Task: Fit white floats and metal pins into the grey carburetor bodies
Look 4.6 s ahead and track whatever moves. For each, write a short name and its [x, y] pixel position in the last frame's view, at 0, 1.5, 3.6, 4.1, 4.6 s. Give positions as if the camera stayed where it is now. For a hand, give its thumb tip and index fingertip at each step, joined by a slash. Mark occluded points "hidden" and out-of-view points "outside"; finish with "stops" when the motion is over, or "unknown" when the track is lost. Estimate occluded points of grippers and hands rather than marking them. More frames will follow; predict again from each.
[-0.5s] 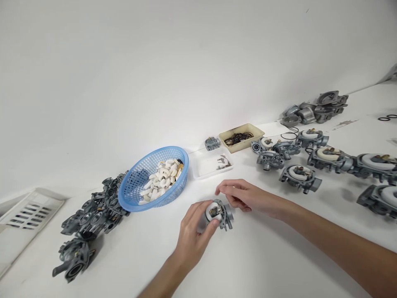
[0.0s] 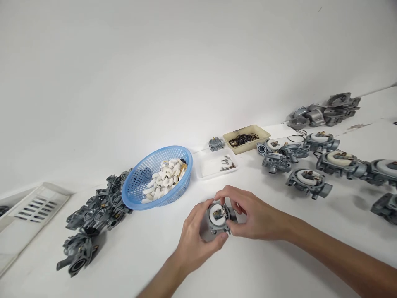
left hand: [222, 230]/[215, 199] [220, 220]/[216, 206] [222, 228]/[211, 200] [222, 226]/[213, 200] [221, 225]/[216, 203]

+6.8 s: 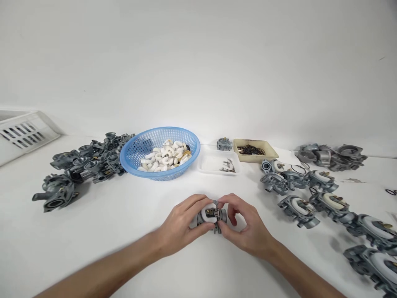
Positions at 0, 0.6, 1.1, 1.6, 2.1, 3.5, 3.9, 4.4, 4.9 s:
right hand: [223, 221]/[217, 203] [225, 225]/[217, 206] [226, 224]/[217, 208] [225, 225]/[216, 210] stops

